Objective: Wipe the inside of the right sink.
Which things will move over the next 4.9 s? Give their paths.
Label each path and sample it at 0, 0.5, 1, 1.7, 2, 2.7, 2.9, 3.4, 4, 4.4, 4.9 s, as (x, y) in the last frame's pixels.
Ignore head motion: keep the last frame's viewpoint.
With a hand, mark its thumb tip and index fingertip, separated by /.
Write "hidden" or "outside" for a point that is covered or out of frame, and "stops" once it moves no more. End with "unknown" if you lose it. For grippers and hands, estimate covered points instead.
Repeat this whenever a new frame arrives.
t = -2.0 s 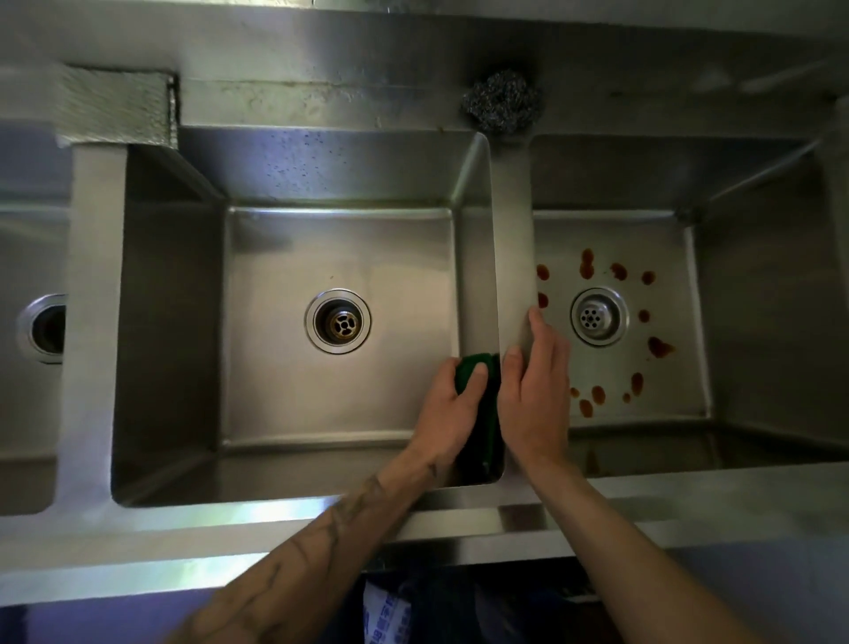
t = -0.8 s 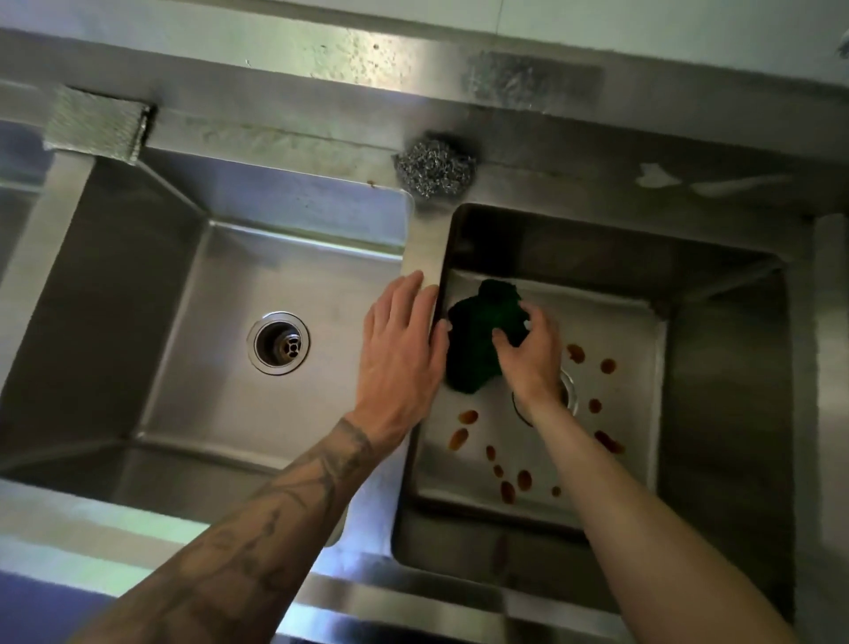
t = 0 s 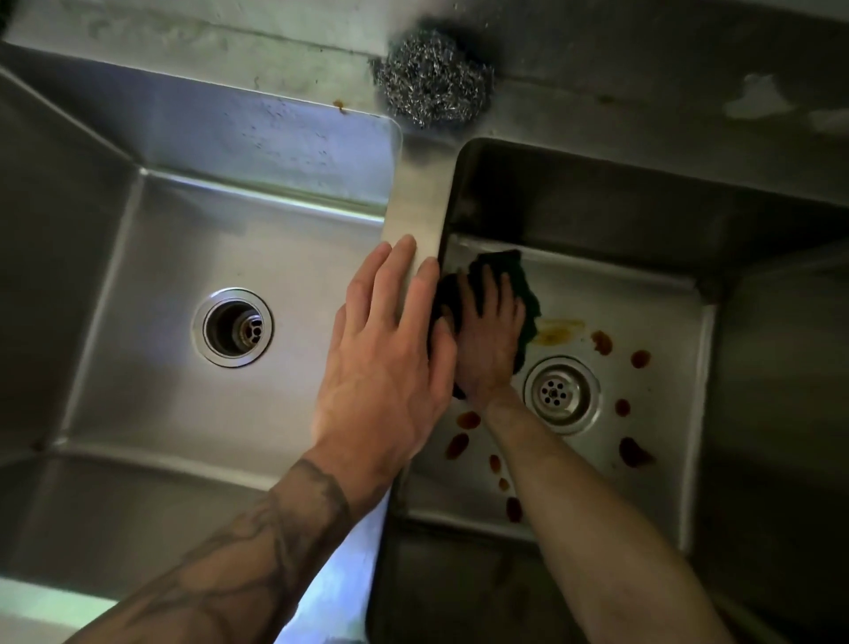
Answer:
dark green cloth: (488, 316) (482, 322) (490, 350) (487, 311) (533, 309) (479, 378) (484, 351) (489, 330) (458, 396) (467, 384) (476, 426)
left hand: (435, 320)/(421, 268) (434, 319)/(419, 265) (446, 315)/(419, 262) (442, 317)/(417, 265) (441, 317)/(417, 264) (440, 319)/(417, 265) (440, 320)/(418, 266) (429, 326)/(413, 269) (400, 409)/(387, 343) stops
right hand: (449, 306)/(467, 273) (459, 319)/(473, 282) (465, 352)/(470, 310) (463, 306)/(480, 274) (528, 294)/(547, 270) (450, 389)/(455, 341) (459, 353)/(468, 311) (473, 326)/(481, 288) (433, 399)/(441, 360) (449, 389)/(455, 347) (469, 435)/(459, 389)

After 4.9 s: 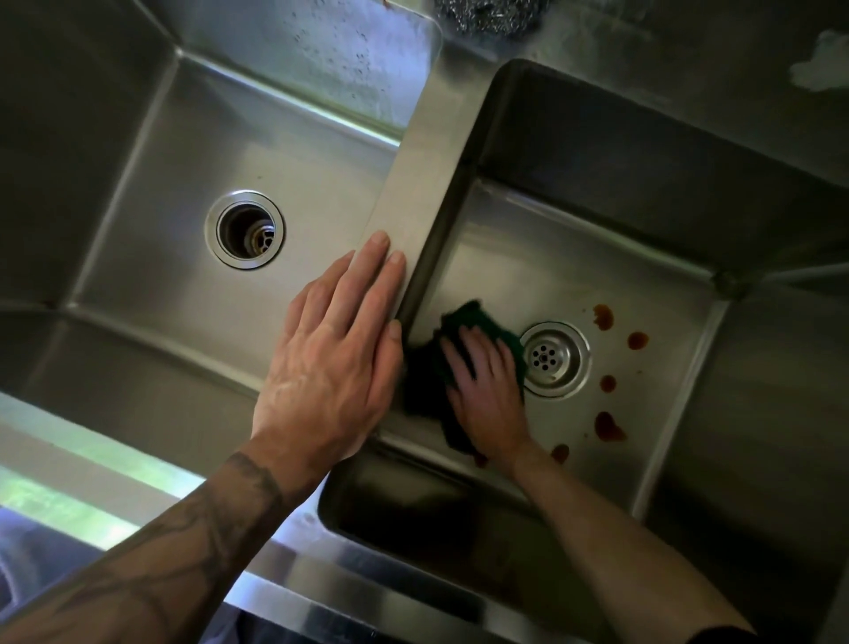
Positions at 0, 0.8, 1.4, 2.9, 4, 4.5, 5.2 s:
dark green cloth: (462, 372) (451, 353) (489, 420) (474, 394) (524, 446) (537, 453) (557, 447)
right hand: (453, 380)/(453, 334) (415, 354)/(435, 320) (469, 440)/(465, 410) (462, 399)/(456, 372) (501, 460)/(508, 440) (516, 456)/(526, 441) (546, 444)/(558, 428)

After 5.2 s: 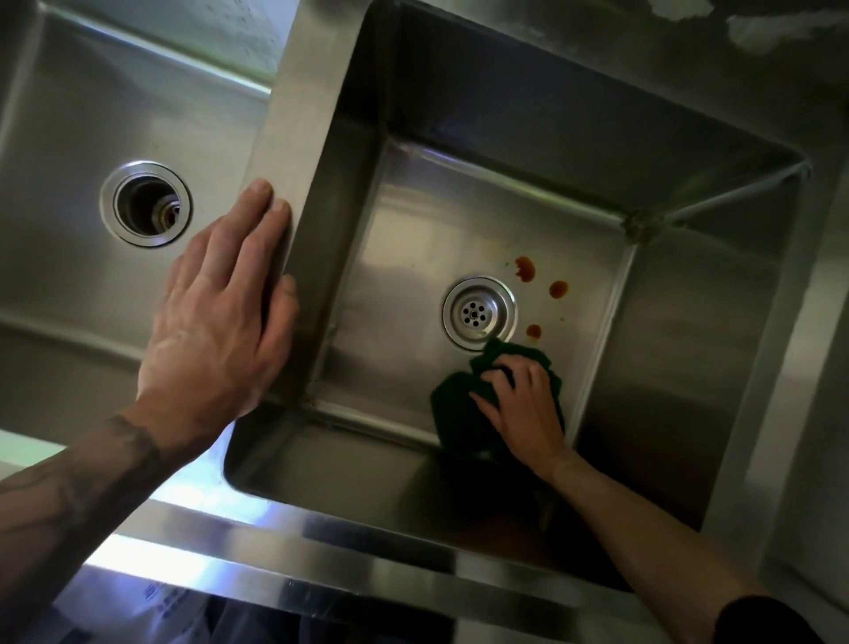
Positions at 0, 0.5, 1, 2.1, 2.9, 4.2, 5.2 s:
dark green cloth: (491, 398) (517, 380) (527, 382) (526, 361) (543, 315) (520, 250) (517, 305)
right hand: (480, 397)/(491, 381) (507, 364)/(518, 346) (525, 370)/(543, 355) (531, 343)/(540, 327) (550, 298)/(563, 283) (518, 227)/(536, 220) (509, 282)/(524, 268)

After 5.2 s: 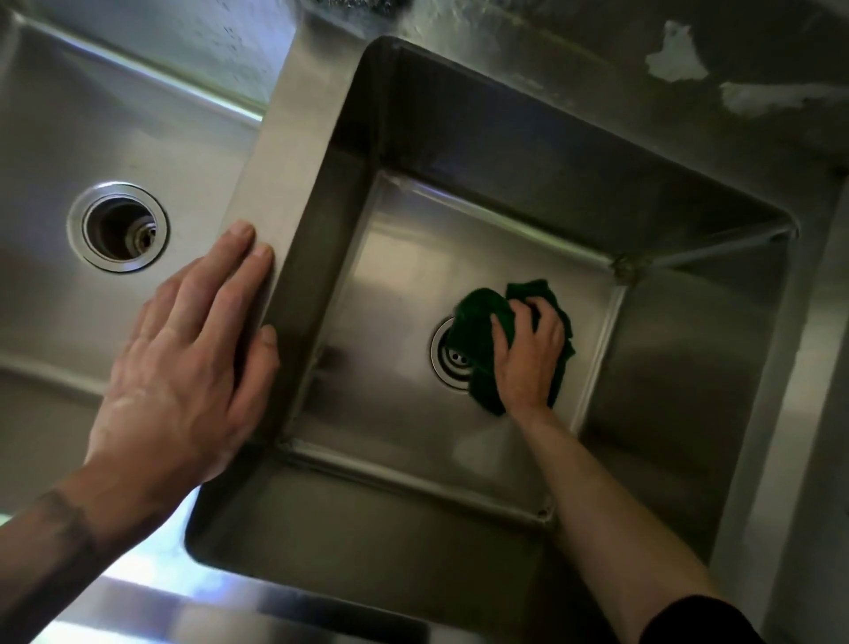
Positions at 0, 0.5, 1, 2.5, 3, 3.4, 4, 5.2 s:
dark green cloth: (507, 343) (528, 366) (493, 368) (448, 389) (499, 351) (485, 358) (375, 231) (365, 174)
right hand: (499, 319)/(514, 305) (525, 351)/(538, 334) (477, 360)/(490, 336) (456, 344)/(460, 335) (532, 320)/(562, 305) (481, 355)/(515, 326) (375, 203)/(404, 202) (370, 140)/(373, 146)

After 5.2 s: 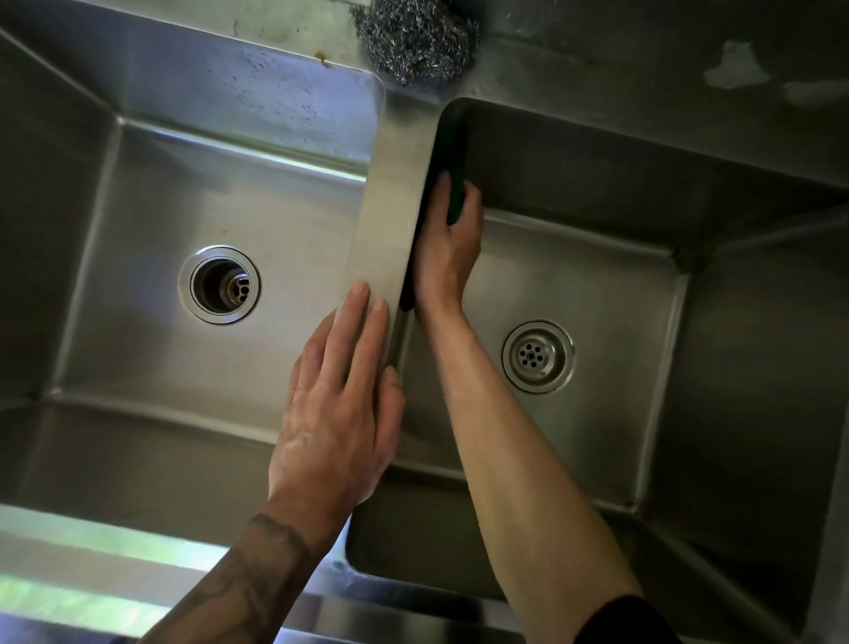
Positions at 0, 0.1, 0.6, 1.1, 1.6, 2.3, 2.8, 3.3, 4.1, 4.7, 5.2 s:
dark green cloth: (438, 212) (430, 238) (426, 250) (427, 248) (418, 273) (416, 283) (412, 299) (409, 304) (407, 331) (395, 383) (387, 420)
left hand: (382, 369)/(371, 307) (381, 368)/(369, 306) (379, 367)/(368, 305) (380, 368)/(371, 306) (379, 365)/(369, 305) (380, 364)/(367, 304) (381, 363)/(368, 302) (381, 362)/(366, 301) (385, 362)/(368, 300) (350, 423)/(345, 361) (355, 503)/(334, 434)
right hand: (443, 184)/(441, 185) (439, 214)/(434, 217) (430, 227)/(426, 226) (428, 237)/(426, 231) (422, 252)/(420, 252) (413, 280)/(415, 275) (413, 295)/(411, 296) (408, 308)/(404, 309) (393, 346)/(399, 333) (389, 365)/(398, 356) (386, 398)/(396, 381)

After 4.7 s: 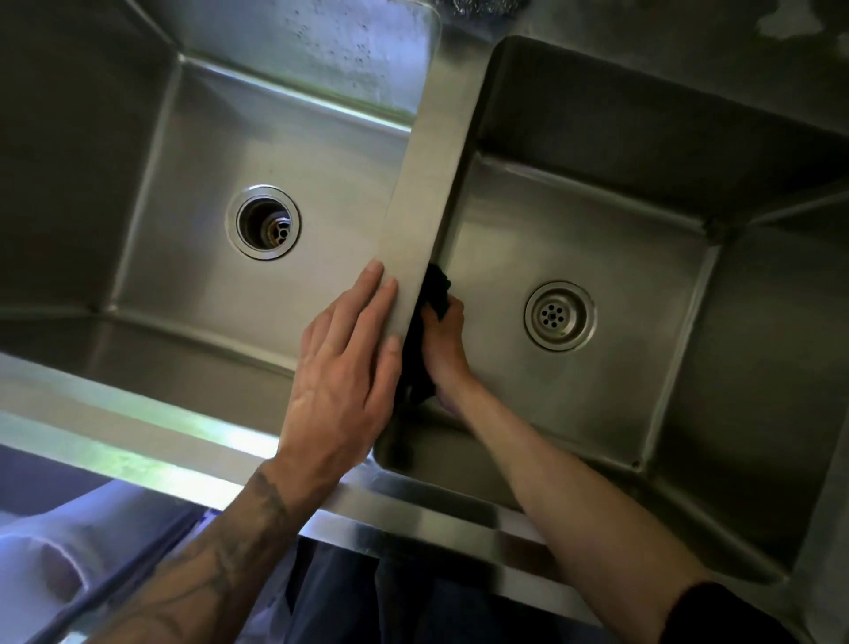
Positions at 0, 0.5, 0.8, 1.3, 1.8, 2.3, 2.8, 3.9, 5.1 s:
dark green cloth: (422, 325) (414, 354) (410, 376) (427, 418) (432, 429) (454, 446) (476, 449) (510, 471) (555, 482)
left hand: (387, 334)/(386, 281) (386, 406)/(371, 345) (379, 407)/(367, 350) (384, 408)/(366, 351) (383, 404)/(365, 349) (419, 454)/(358, 416) stops
right hand: (418, 306)/(426, 302) (415, 331)/(424, 320) (412, 342)/(419, 330) (398, 382)/(407, 362) (397, 413)/(398, 406) (432, 437)/(434, 444) (446, 429)/(455, 440) (499, 465)/(495, 463) (548, 475)/(540, 475)

